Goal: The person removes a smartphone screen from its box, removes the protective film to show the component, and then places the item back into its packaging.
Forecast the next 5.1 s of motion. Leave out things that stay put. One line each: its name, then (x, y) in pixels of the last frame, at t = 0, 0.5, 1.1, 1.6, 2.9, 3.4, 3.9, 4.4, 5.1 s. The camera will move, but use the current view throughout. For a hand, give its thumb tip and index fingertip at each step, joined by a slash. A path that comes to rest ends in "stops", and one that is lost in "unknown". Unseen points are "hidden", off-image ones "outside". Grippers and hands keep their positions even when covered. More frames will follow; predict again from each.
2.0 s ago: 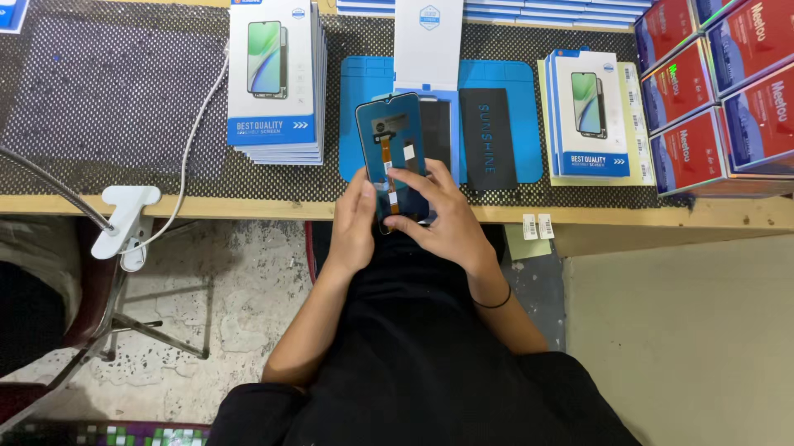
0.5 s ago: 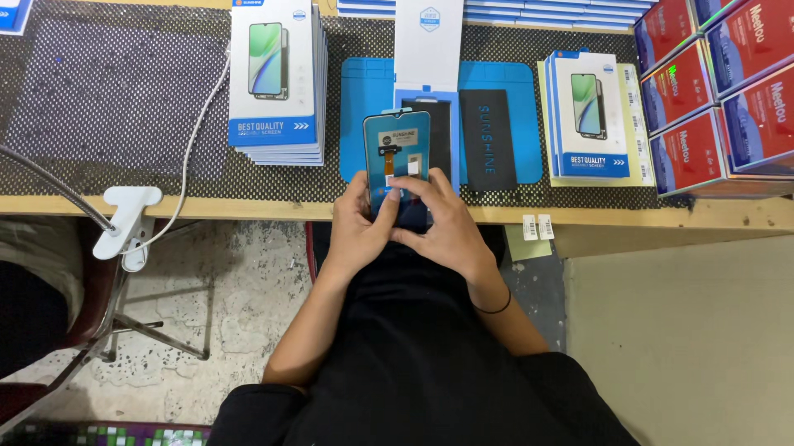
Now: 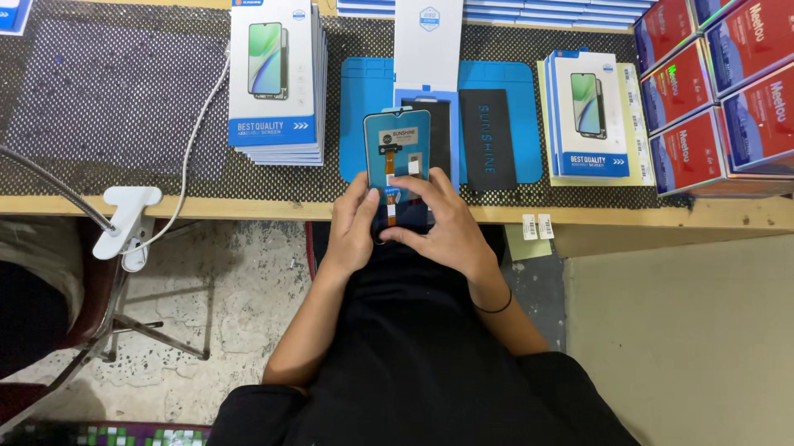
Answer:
smartphone screen with blue protective film: (398, 171) (400, 171) (391, 177) (395, 190) (426, 212) (424, 211) (411, 192) (413, 193) (422, 197)
left hand: (372, 185)/(397, 174) (383, 188)/(393, 186) (402, 188)/(391, 183) (418, 208)/(398, 177) (437, 241)/(417, 175) (435, 237)/(415, 178) (422, 221)/(365, 158) (424, 227)/(403, 211) (435, 229)/(417, 217)
right hand: (383, 232)/(389, 182) (386, 232)/(389, 181) (384, 238)/(392, 169) (415, 202)/(430, 148) (439, 180)/(462, 167) (433, 175)/(451, 169) (417, 194)/(424, 196) (443, 266)/(454, 262) (526, 224)/(537, 225)

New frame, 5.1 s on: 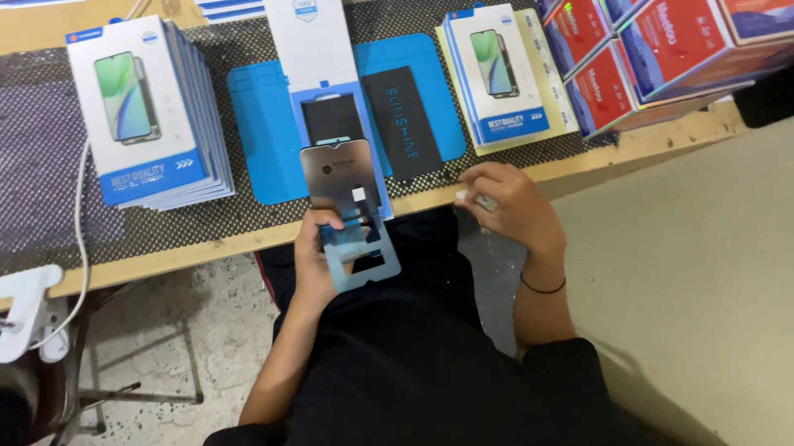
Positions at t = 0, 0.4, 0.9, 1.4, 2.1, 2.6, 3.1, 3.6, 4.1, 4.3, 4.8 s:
smartphone screen with blue protective film: (344, 204) (360, 208) (363, 211) (351, 215) (366, 218) (351, 244) (364, 238) (363, 135) (343, 144) (338, 152) (337, 164)
small white card: hidden hidden (321, 206) (321, 206) (321, 206) (321, 206) (321, 206) (335, 206) (271, 165) (290, 169) (309, 176)
small white label sticker: (463, 197) (429, 216) (345, 204) (326, 201) (354, 205) hidden hidden hidden hidden hidden hidden
left hand: (367, 234)/(344, 227) (376, 248)/(351, 230) (373, 242)/(357, 233) (363, 238)/(350, 232) (368, 247)/(359, 236) (345, 238)/(323, 201) (336, 230)/(350, 210) (331, 204)/(324, 188) (270, 171)/(258, 175) (286, 173)/(276, 174) (307, 177)/(295, 176)
right hand: (461, 202)/(471, 202) (423, 215)/(458, 230) (346, 201)/(353, 186) (328, 190)/(375, 162) (359, 215)/(376, 164) (405, 198)/(367, 165) (389, 205)/(401, 172) (389, 100)/(409, 52) (357, 108)/(362, 60) (346, 111)/(343, 70) (337, 135)/(343, 84)

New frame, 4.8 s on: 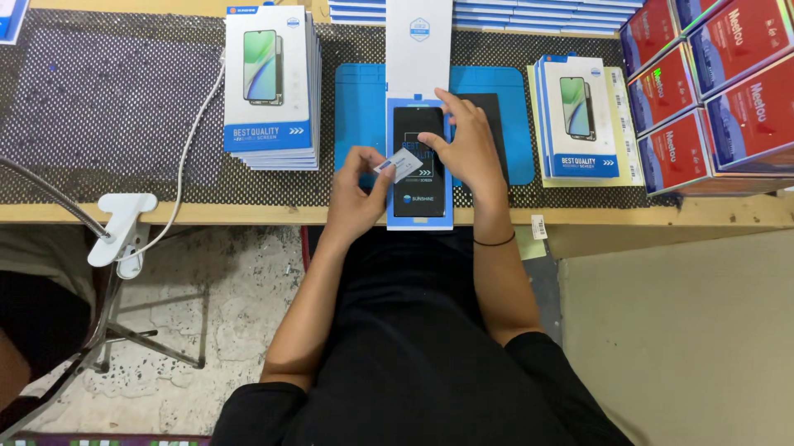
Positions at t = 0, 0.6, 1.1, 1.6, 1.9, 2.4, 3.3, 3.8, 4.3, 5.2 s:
black SUNSHINE foam insert: (489, 124) (478, 135) (473, 135) (419, 160) stops
small white card: (399, 165) (396, 164) (370, 153) (404, 177) (405, 177) (405, 175) (360, 156) (370, 158) stops
left hand: (391, 167)/(381, 164) (390, 168)/(381, 166) (357, 158)/(344, 146) (395, 177)/(397, 164) (395, 178)/(400, 166) (396, 176)/(399, 167) (348, 161)/(341, 154) (361, 160)/(362, 152) stops
right hand: (421, 138)/(438, 94) (465, 145)/(497, 121) (492, 130)/(512, 96) (428, 151)/(444, 129) (421, 146)/(455, 104) (446, 103)/(465, 53) (470, 122)/(438, 120) (421, 221)/(421, 167) (430, 235)/(422, 184) (424, 207)/(427, 143)

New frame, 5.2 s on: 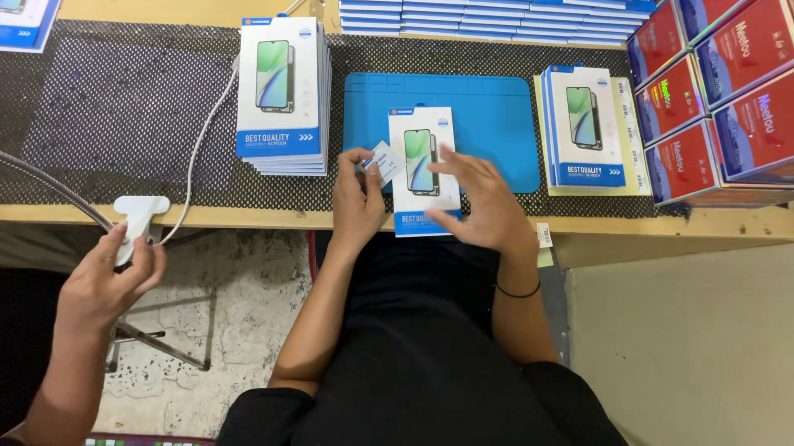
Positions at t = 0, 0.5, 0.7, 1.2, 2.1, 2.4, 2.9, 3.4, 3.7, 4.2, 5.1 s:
small white card: (382, 162) (382, 163) (382, 164) (383, 161) (375, 158) (393, 163) (420, 157) stops
left hand: (369, 168)/(370, 161) (371, 168)/(370, 160) (369, 168)/(368, 161) (371, 164)/(370, 159) (364, 164)/(361, 157) (382, 165)/(382, 155) (416, 149)/(412, 138) (411, 145)/(417, 137) (422, 174)/(435, 168) (419, 167)/(436, 162) (411, 171)/(425, 169)
right hand: (429, 213)/(433, 151) (444, 180)/(485, 120) (439, 184)/(478, 115) (438, 257)/(418, 147) (446, 215)/(400, 140) (444, 104)/(435, 74) (445, 46)/(448, 49) (447, 57)/(452, 62) (445, 64)/(448, 62) (451, 72)/(451, 71) (445, 111)/(445, 104)

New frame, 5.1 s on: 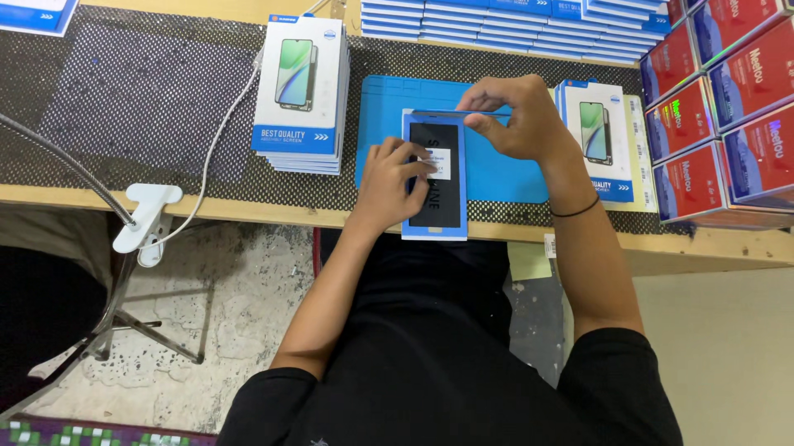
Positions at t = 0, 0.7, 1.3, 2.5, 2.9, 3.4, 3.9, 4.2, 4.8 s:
white and blue phone screen box: (434, 173) (433, 174) (446, 179) (598, 133) (594, 134) (599, 139) stops
white and blue phone screen box: (298, 84) (298, 84) (298, 84) (298, 84) (298, 84) (298, 84) (298, 84) (298, 84) (309, 105)
left hand: (422, 176)/(436, 175) (400, 162)/(397, 153) (398, 192)/(416, 185) (422, 198)/(436, 195) (421, 194)/(435, 194) (411, 183)/(415, 183) (408, 185)/(409, 185) (372, 171)/(355, 141) (344, 165)/(346, 152)
right hand: (462, 119)/(460, 112) (434, 244)/(437, 210) (412, 248)/(458, 193) (570, 179)/(609, 148) (560, 183)/(608, 147) (454, 196)/(459, 183) (419, 199)/(425, 195) stops

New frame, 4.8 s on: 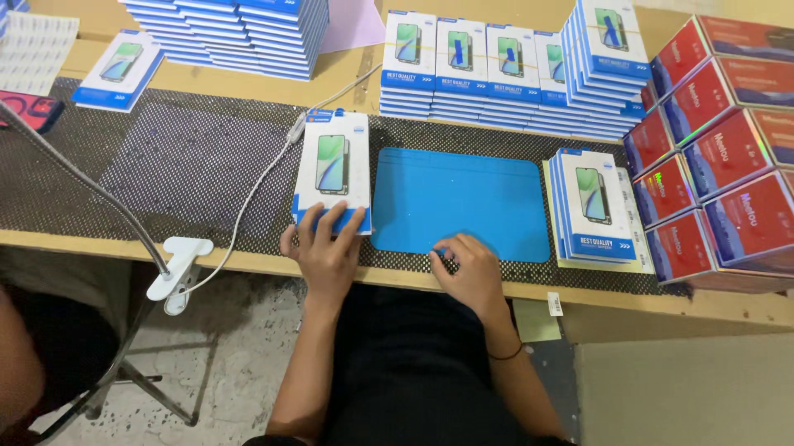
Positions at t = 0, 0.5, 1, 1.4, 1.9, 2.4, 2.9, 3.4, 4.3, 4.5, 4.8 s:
white and blue phone screen box: (335, 171) (420, 198) (442, 225) stops
left hand: (363, 223)/(365, 212) (437, 264)/(445, 251) (470, 288)/(464, 267) (389, 226)/(337, 199) (365, 209)/(321, 186) (363, 208)/(322, 190) (406, 249)/(379, 227) (435, 290)/(426, 246) (436, 259)/(426, 232) (436, 262)/(427, 232) (444, 285)/(432, 225)
right hand: (431, 256)/(436, 252) (491, 235)/(485, 220) (464, 239)/(460, 223) (463, 238)/(458, 225) (460, 241)/(458, 229) (461, 241)/(458, 230) (459, 241)/(457, 230) (437, 302)/(443, 246) (457, 158)/(474, 158) (437, 171)/(450, 153) (435, 187)/(441, 177)

